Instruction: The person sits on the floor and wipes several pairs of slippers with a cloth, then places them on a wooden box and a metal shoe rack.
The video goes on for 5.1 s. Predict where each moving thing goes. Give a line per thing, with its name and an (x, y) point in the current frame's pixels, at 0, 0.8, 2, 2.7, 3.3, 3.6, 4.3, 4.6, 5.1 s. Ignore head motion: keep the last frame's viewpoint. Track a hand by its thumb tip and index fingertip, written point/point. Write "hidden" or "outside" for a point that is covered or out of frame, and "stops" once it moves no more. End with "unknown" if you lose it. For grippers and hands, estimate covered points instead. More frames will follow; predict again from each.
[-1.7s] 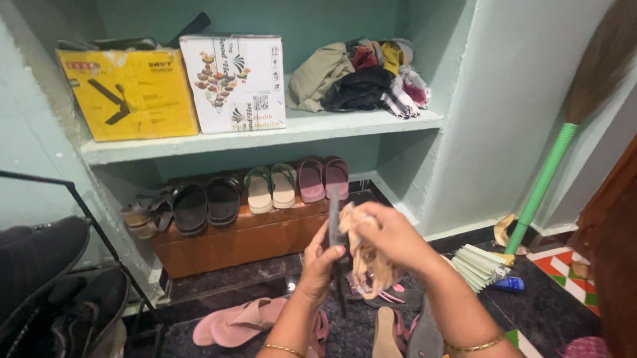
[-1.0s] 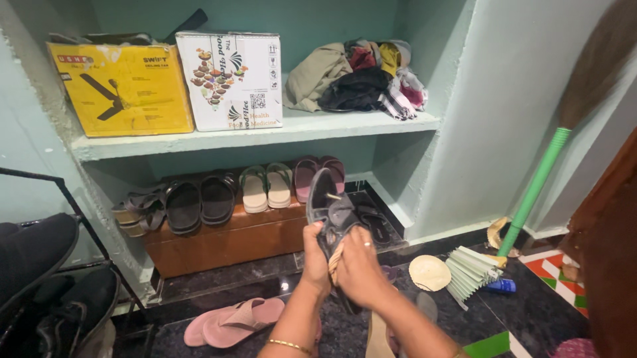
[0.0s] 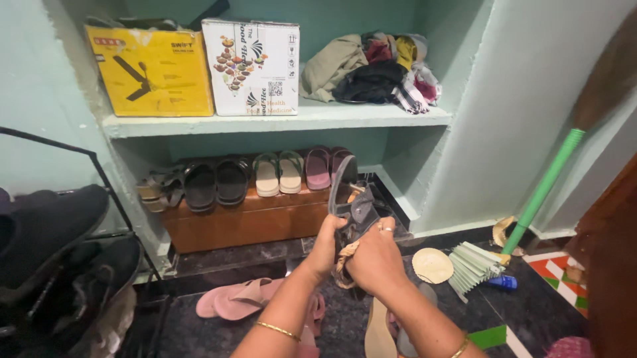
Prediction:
beige patterned cloth: (344, 263) (369, 255) (392, 276) (376, 257) (378, 261) (378, 241) (381, 247) (393, 268) (399, 236)
black sandal: (351, 211) (354, 213) (370, 238) (359, 222) (361, 223) (362, 211) stops
black sandal: (380, 212) (380, 212) (380, 212) (380, 212) (380, 212) (379, 203) (379, 200) (385, 198) (385, 198)
left hand: (342, 218)/(365, 220) (339, 209)/(365, 210) (371, 256)/(373, 254) (370, 252)/(370, 243) (363, 260)/(358, 240) (368, 246)/(361, 229) (365, 245)/(362, 227) (358, 261)/(350, 238) (391, 221)/(405, 231)
right hand: (351, 254)/(363, 221) (382, 237)/(369, 226) (389, 251)/(384, 259) (384, 242)/(384, 239) (380, 241)/(387, 236) (375, 225)/(385, 215) (383, 230)/(394, 217) (394, 249)/(405, 235) (403, 209)/(400, 214)

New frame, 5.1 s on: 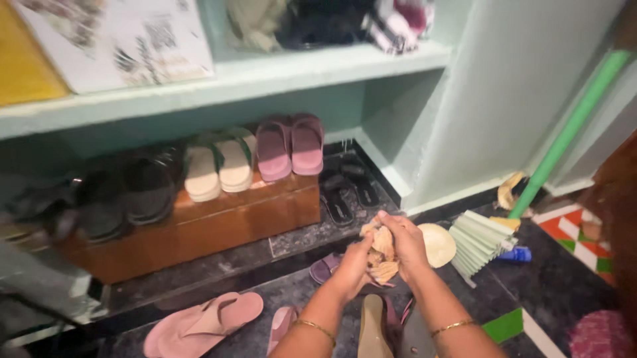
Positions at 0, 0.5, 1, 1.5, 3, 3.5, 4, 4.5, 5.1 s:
beige patterned cloth: (381, 254) (479, 290) outside (617, 290) (617, 303) (453, 248) (388, 263) (370, 288) (368, 271)
pink ankle-strap sandal: (282, 328) (282, 328) (282, 328) (282, 328) (282, 328) (282, 328) (282, 328) outside (335, 303)
left hand: (369, 234)/(389, 242) (456, 292)/(417, 249) outside outside/(590, 227) (605, 325)/(582, 305) (358, 287)/(353, 267) (339, 283)/(329, 265) (317, 348)/(283, 317) (333, 291)/(303, 280)
right hand: (383, 217)/(381, 222) (496, 265)/(476, 206) outside outside (570, 308)/(584, 253) (435, 249)/(444, 218) (381, 254)/(386, 252) (365, 277)/(366, 271) (365, 260)/(368, 245)

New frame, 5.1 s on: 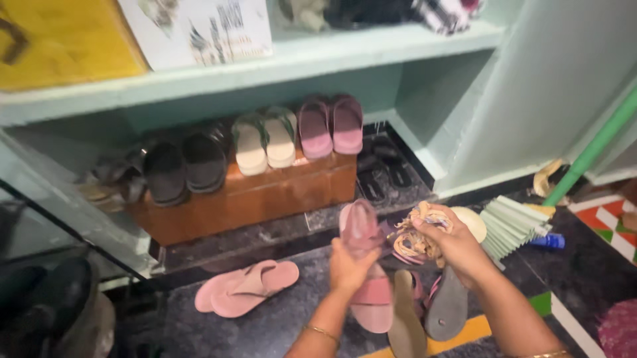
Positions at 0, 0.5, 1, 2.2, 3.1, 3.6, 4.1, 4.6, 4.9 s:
beige patterned cloth: (420, 233) (575, 228) hidden (46, 246) (150, 289) (260, 138) (230, 297) (250, 231) (180, 209)
pink ankle-strap sandal: (365, 265) (432, 215) (334, 203) (293, 208) (257, 178) (266, 193) (272, 198) (280, 211) (315, 252)
left hand: (377, 251)/(344, 239) (468, 251)/(395, 169) (35, 214)/(177, 126) (58, 216)/(159, 140) (45, 223)/(129, 166) (54, 249)/(128, 195) (97, 239)/(156, 183) (74, 240)/(147, 172) (135, 219)/(219, 170)
right hand: (418, 221)/(420, 206) (515, 242)/(547, 159) unknown

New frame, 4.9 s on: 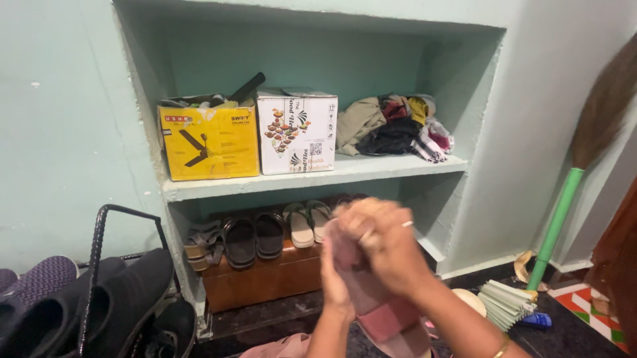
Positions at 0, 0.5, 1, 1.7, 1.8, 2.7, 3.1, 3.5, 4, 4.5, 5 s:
beige patterned cloth: (360, 227) (386, 212) (339, 275) (373, 304) (388, 280) (418, 281) (403, 308) (402, 299) (389, 302) (419, 308) (441, 289)
pink ankle-strap sandal: (370, 293) (372, 288) (341, 259) (326, 268) (325, 260) (383, 284) (348, 282) (358, 272) (354, 266) (395, 265) (419, 254)
left hand: (321, 241)/(350, 223) (339, 237)/(365, 227) (309, 244)/(347, 244) (313, 239)/(298, 236) (325, 241)/(300, 236) (391, 273)/(370, 270) (357, 281)/(328, 261) (379, 279)/(362, 259) (372, 267)/(351, 261) (400, 280)/(399, 280) (404, 308)/(397, 292)
right hand: (372, 240)/(359, 221) (390, 230)/(385, 201) (344, 302)/(332, 267) (373, 307)/(363, 281) (391, 282)/(380, 265) (414, 274)/(402, 263) (394, 295)/(394, 286) (387, 296)/(395, 283) (386, 277)/(385, 280) (416, 295)/(417, 292) (436, 287)/(440, 282)

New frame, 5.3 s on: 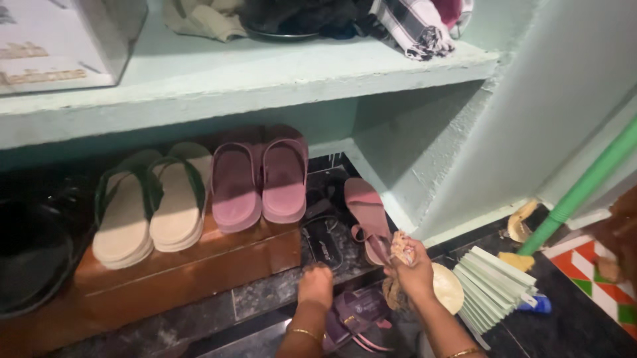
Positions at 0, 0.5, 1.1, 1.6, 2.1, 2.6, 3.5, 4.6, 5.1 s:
beige patterned cloth: (401, 257) (386, 246) (378, 297) outside (451, 342) hidden hidden hidden (625, 342)
pink ankle-strap sandal: (369, 221) (355, 209) (357, 222) stops
pink ankle-strap sandal: outside outside outside outside (411, 346) hidden outside outside outside
left hand: (322, 277)/(322, 270) (318, 284)/(319, 265) (337, 307)/(323, 287) (347, 357)/(334, 328) (351, 318)/(369, 349) unknown
right hand: (392, 257)/(399, 242) (380, 242)/(391, 233) (385, 301)/(379, 281) outside/(378, 352) outside/(467, 323) unknown

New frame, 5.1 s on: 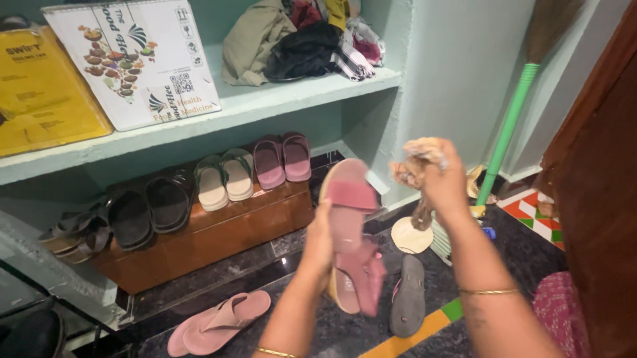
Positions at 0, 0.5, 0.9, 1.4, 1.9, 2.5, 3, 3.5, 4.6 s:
beige patterned cloth: (419, 167) (321, 201) (368, 174) (324, 210) (323, 239) (342, 222) (363, 210) (362, 199) (418, 162)
pink ankle-strap sandal: (350, 235) (343, 232) (368, 257) (333, 230) (306, 222) (287, 214) (319, 214) (338, 209) (333, 198)
left hand: (325, 203)/(347, 209) (323, 205)/(342, 194) (346, 211)/(370, 220) (301, 204)/(327, 199) (269, 211)/(299, 204) (248, 218)/(276, 198) (277, 199)/(304, 197) (356, 213)/(332, 196) (329, 229)/(318, 189)
right hand: (430, 163)/(427, 138) (331, 222)/(321, 185) (380, 187)/(379, 163) (339, 221)/(321, 192) (338, 254)/(313, 239) (354, 235)/(327, 218) (349, 211)/(343, 219) (349, 211)/(347, 189) (408, 149)/(405, 149)

